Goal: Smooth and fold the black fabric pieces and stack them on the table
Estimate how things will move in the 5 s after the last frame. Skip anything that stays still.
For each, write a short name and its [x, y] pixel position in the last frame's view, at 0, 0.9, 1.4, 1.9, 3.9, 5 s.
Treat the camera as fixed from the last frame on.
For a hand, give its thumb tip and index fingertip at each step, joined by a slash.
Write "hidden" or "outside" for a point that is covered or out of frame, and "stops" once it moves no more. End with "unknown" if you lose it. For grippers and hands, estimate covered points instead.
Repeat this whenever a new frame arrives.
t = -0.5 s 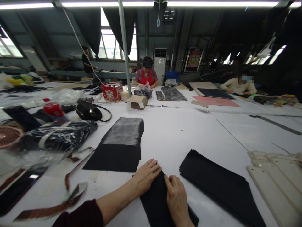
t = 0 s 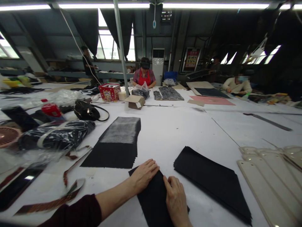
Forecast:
black fabric piece: [157, 199] [157, 203] [158, 202] [158, 202] hidden [211, 177]
black fabric piece: [112, 155] [112, 155] [112, 155] [112, 155] [112, 155] [66, 142]
left hand: [155, 176]/[161, 169] [158, 184]/[170, 180] [163, 193]/[177, 191] [168, 201]/[184, 201] [125, 157]/[123, 155] [68, 141]/[71, 142]
right hand: [170, 186]/[163, 177] [183, 205]/[175, 196] [188, 216]/[180, 206] outside/[187, 213] unknown

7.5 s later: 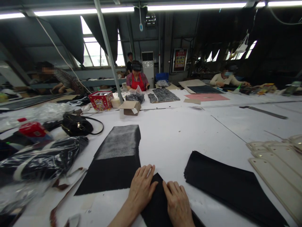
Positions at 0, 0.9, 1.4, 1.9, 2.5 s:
black fabric piece: [160, 207] [167, 219] [169, 225] outside outside
left hand: [156, 181]/[158, 168] [159, 195]/[166, 181] [163, 197]/[173, 188] [169, 205]/[183, 199] [180, 219]/[195, 212]
right hand: [170, 193]/[162, 182] [179, 200]/[170, 191] [189, 213]/[179, 204] [201, 226]/[190, 217] outside

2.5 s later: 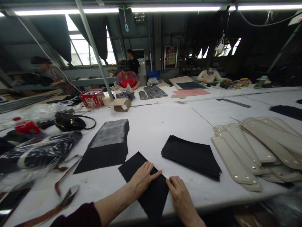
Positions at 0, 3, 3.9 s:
black fabric piece: [147, 186] [182, 150] [182, 150]
black fabric piece: [102, 157] [103, 157] [48, 159]
left hand: [152, 177]/[163, 172] [115, 148]/[118, 149] [55, 150]/[57, 148]
right hand: [171, 186]/[165, 182] [151, 150]/[149, 147] [124, 148]/[122, 148]

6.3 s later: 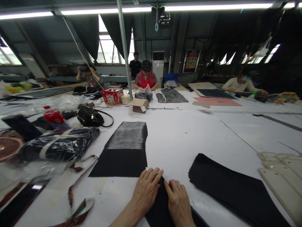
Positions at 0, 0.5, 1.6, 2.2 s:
black fabric piece: [162, 207] [162, 207] [167, 216] [170, 223]
left hand: [157, 184]/[163, 173] [159, 184]/[163, 175] [160, 190]/[168, 180] [167, 199]/[180, 192]
right hand: [172, 190]/[164, 181] [172, 191]/[164, 182] [178, 197]/[170, 189] [192, 215]/[183, 205]

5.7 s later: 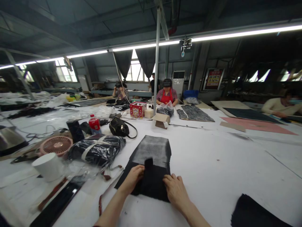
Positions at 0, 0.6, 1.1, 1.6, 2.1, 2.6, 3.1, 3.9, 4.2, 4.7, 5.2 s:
black fabric piece: [145, 179] [143, 204] outside outside outside outside outside outside outside outside outside
left hand: [145, 169]/[145, 171] [153, 196]/[152, 198] outside outside/[204, 216] outside/[201, 219] outside/[201, 218] [190, 220]/[197, 212] outside/[207, 224] outside outside outside
right hand: [168, 182]/[163, 184] [175, 185]/[172, 195] outside outside/[204, 226] outside/[204, 226] outside/[203, 226] outside/[196, 217] outside outside outside outside

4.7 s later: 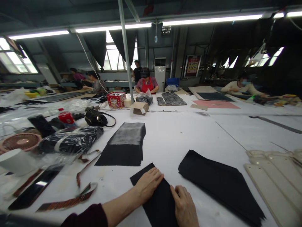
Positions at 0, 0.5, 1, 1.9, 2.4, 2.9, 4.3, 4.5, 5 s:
black fabric piece: [158, 197] [159, 205] [161, 206] [163, 203] [163, 197] [197, 189] [199, 162] stops
left hand: [159, 183]/[166, 177] [163, 189]/[172, 184] [167, 197]/[179, 191] [174, 206]/[183, 199] [169, 194]/[167, 190] [185, 173]/[186, 173] [131, 151]/[133, 152] [129, 149]/[132, 150] unknown
right hand: [179, 197]/[170, 187] [182, 203]/[174, 193] [187, 210]/[179, 200] outside/[188, 210] [197, 210]/[187, 196] [223, 187]/[208, 177] [168, 165]/[166, 159] [144, 154]/[141, 153] [137, 151]/[135, 153]

